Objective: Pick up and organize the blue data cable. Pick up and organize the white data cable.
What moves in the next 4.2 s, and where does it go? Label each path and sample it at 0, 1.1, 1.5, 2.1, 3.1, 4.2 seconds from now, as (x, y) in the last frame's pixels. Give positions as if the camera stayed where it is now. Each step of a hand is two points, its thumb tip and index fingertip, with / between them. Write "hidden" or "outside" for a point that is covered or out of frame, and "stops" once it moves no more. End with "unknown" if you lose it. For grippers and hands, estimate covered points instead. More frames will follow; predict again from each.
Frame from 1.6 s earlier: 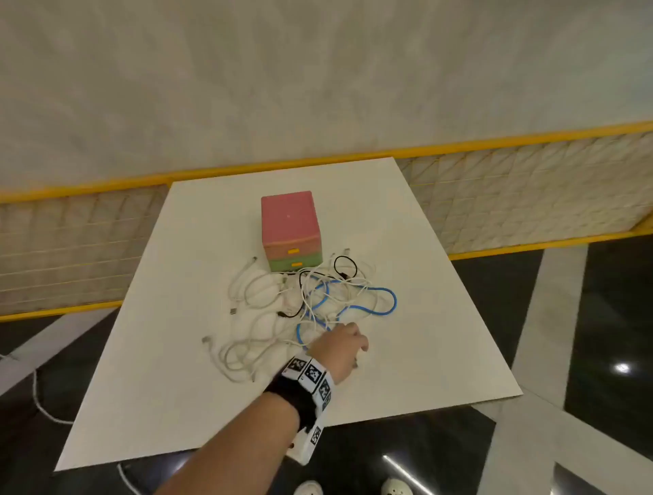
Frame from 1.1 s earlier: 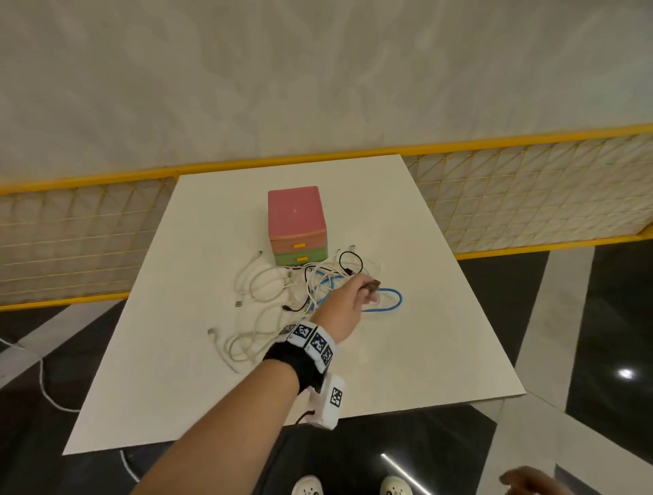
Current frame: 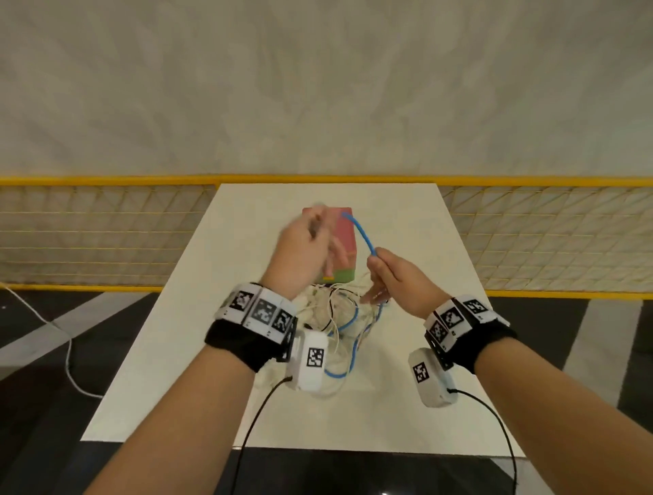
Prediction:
blue data cable: (355, 342) (321, 293) (322, 252) (352, 326) (256, 347) (292, 361)
left hand: (334, 209)/(339, 223) (331, 230)/(331, 227) (280, 179)/(286, 194) (296, 219)/(296, 222) (228, 193)/(243, 220) (316, 269)/(329, 273)
right hand: (370, 258)/(374, 278) (336, 230)/(340, 240) (348, 246)/(348, 253) (332, 193)/(323, 185) (276, 401)/(280, 422) (375, 347)/(372, 346)

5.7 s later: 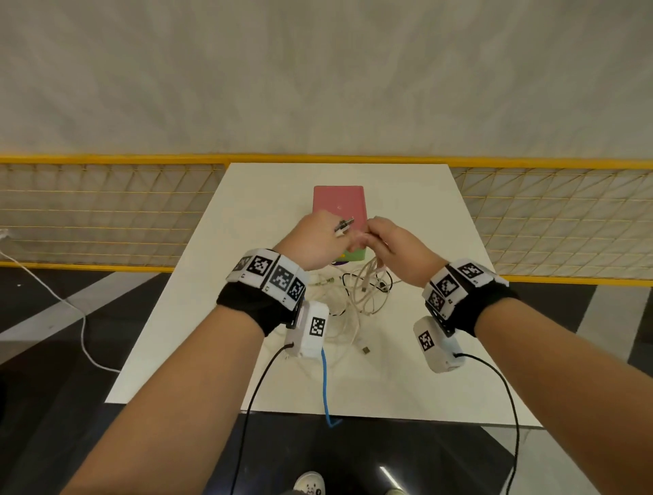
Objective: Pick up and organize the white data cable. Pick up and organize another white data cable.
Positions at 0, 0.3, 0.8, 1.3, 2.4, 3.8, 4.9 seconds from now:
blue data cable: (324, 367) (302, 364) (314, 374) (307, 356) (311, 364) (311, 332) (330, 347)
white data cable: (362, 288) (375, 257) (379, 267) (368, 219) (267, 217) (299, 234) (356, 414)
left hand: (360, 229)/(348, 251) (304, 168)/(303, 188) (371, 230)/(355, 242) (329, 178)/(336, 148) (364, 218)/(352, 226) (335, 161)/(326, 181) (349, 217)/(352, 226)
right hand: (363, 233)/(363, 244) (378, 249)/(380, 265) (369, 236)/(363, 246) (376, 245)/(376, 263) (378, 241)/(376, 256) (388, 231)/(406, 190) (319, 304)/(314, 325)

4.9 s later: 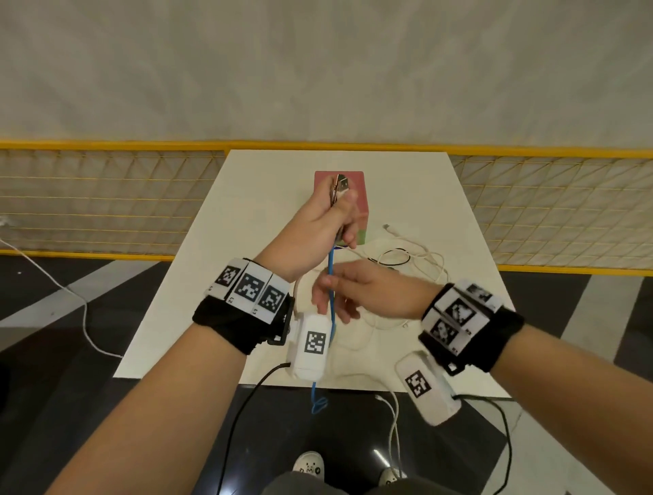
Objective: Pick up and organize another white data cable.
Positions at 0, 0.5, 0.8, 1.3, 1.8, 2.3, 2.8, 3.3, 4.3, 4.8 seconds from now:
blue data cable: (333, 316) (326, 329) (332, 331) (330, 336) (323, 351) (278, 343) (266, 349) (283, 329) (298, 350) (291, 352)
white data cable: (357, 376) (335, 344) (369, 345) (316, 408) (360, 388) (300, 391) (273, 344) (294, 323) (304, 366) (296, 376)
white data cable: (354, 288) (354, 288) (354, 288) (354, 288) (354, 288) (354, 288) (337, 283) (330, 246) (363, 246) (365, 258)
left hand: (352, 192)/(354, 200) (333, 210)/(332, 207) (319, 201)/(320, 201) (316, 218)/(320, 214) (279, 222)/(286, 223) (265, 227)/(271, 229) (282, 267)/(281, 266) (308, 239)/(301, 248) (316, 169)/(307, 190) (352, 196)/(338, 205)
right hand: (322, 277)/(317, 297) (310, 257)/(312, 258) (313, 259)/(317, 277) (298, 281)/(297, 287) (305, 326)/(304, 336) (339, 329)/(314, 321) (311, 326)/(317, 326) (304, 254)/(303, 260) (354, 212)/(354, 228) (351, 202)/(351, 216)

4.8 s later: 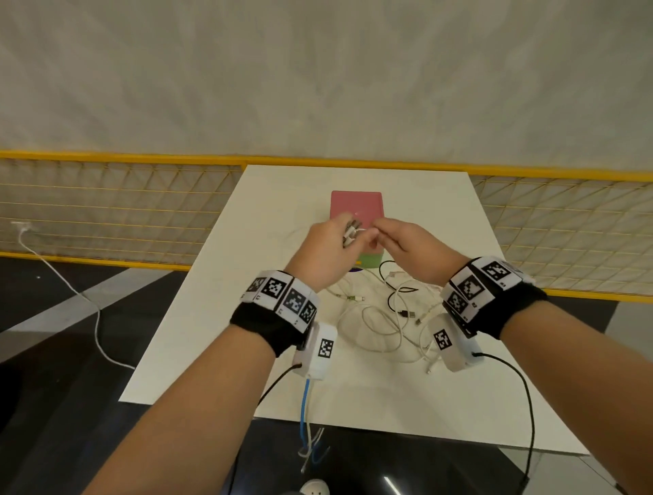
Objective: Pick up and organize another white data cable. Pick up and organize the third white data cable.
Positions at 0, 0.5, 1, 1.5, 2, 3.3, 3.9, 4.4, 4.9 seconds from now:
blue data cable: (305, 393) (305, 388) (304, 374) (312, 377) (305, 380) (331, 349) (305, 383) (310, 337) (248, 348)
white data cable: (309, 421) (314, 403) (313, 392) (321, 389) (309, 422) (333, 445) (367, 363) (322, 428) (263, 350)
white data cable: (393, 306) (380, 222) (373, 224) (383, 217) (387, 220) (370, 459) (362, 392) (326, 450) (271, 372)
left hand: (375, 227)/(359, 234) (362, 215)/(354, 174) (324, 176)/(314, 188) (356, 189)/(343, 200) (358, 204)/(351, 162) (338, 209)/(345, 215) (302, 223)/(300, 225) (304, 200)/(312, 197) (234, 235)/(250, 255)
right hand: (373, 231)/(373, 246) (392, 233)/(392, 251) (410, 256)/(412, 273) (410, 249)/(411, 266) (417, 234)/(412, 251) (323, 318)/(322, 337) (352, 317)/(348, 330) (330, 365)/(325, 367) (321, 302)/(314, 309)

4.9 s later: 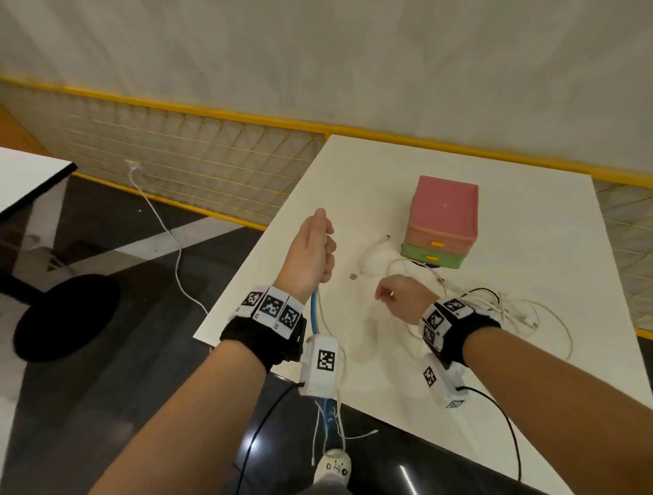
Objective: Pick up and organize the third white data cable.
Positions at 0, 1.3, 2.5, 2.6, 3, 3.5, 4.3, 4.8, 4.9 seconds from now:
blue data cable: (314, 327) (313, 308) (372, 368) (375, 360) (382, 382) (381, 376) (393, 379) stops
white data cable: (329, 332) (329, 305) (374, 379) (376, 380) (382, 395) (384, 400) (399, 387) (400, 392) (400, 393)
white data cable: (342, 362) (345, 338) (368, 397) (371, 398) (377, 410) (383, 415) (392, 401) (397, 408) (396, 409)
white data cable: (408, 270) (412, 241) (557, 297) (563, 276) (552, 301) (547, 222) (563, 232) (557, 208) (570, 202)
left hand: (319, 210)/(331, 234) (344, 208)/(336, 227) (489, 207)/(465, 224) (464, 166)/(452, 191) (498, 222)/(487, 233) (470, 187)/(474, 175) (510, 216)/(491, 231) (498, 186)/(483, 190) (501, 190)/(483, 209)
right hand: (388, 293)/(378, 298) (353, 277)/(348, 277) (491, 214)/(484, 228) (495, 230)/(485, 246) (490, 239)/(479, 257) (506, 260)/(494, 281) (504, 235)/(493, 248) (521, 223)/(502, 222) (528, 214)/(510, 200)

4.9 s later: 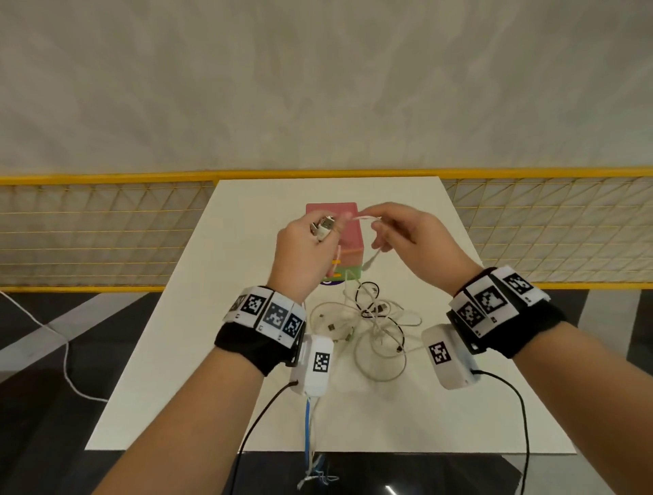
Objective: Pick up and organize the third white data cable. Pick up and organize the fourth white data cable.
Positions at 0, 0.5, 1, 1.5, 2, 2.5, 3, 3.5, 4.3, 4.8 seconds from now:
blue data cable: (307, 410) (310, 437) (333, 389) (310, 445) (300, 479) (322, 382) (279, 377) (272, 380) (312, 369) (308, 414)
white data cable: (314, 421) (317, 445) (342, 391) (323, 445) (308, 493) (332, 428) (309, 452) (309, 433) (318, 458) (320, 428)
white data cable: (313, 439) (315, 460) (363, 426) (330, 419) outside (339, 448) (319, 450) (317, 439) (323, 467) (335, 402)
white data cable: (359, 218) (368, 317) (392, 415) (392, 415) (380, 361) (343, 422) (328, 418) (326, 411) (331, 476) (340, 384)
white data cable: (380, 347) (380, 347) (380, 347) (380, 347) (380, 347) (380, 347) (380, 347) (376, 324) (375, 356) (379, 368)
left hand: (349, 210)/(345, 227) (347, 222)/(352, 218) (394, 246)/(382, 278) (350, 245)/(348, 260) (375, 316)/(365, 295) (342, 237)/(347, 245) (297, 252)/(287, 284) (288, 256)/(279, 285) (329, 255)/(333, 257) (301, 203)/(306, 216)
right hand: (377, 224)/(362, 215) (381, 338)/(382, 332) (344, 352)/(338, 336) (360, 320)/(373, 331) (364, 312)/(364, 329) (325, 357)/(312, 370) (349, 336)/(341, 340) (320, 344)/(319, 346) (354, 294)/(346, 287) (367, 298)/(371, 316)

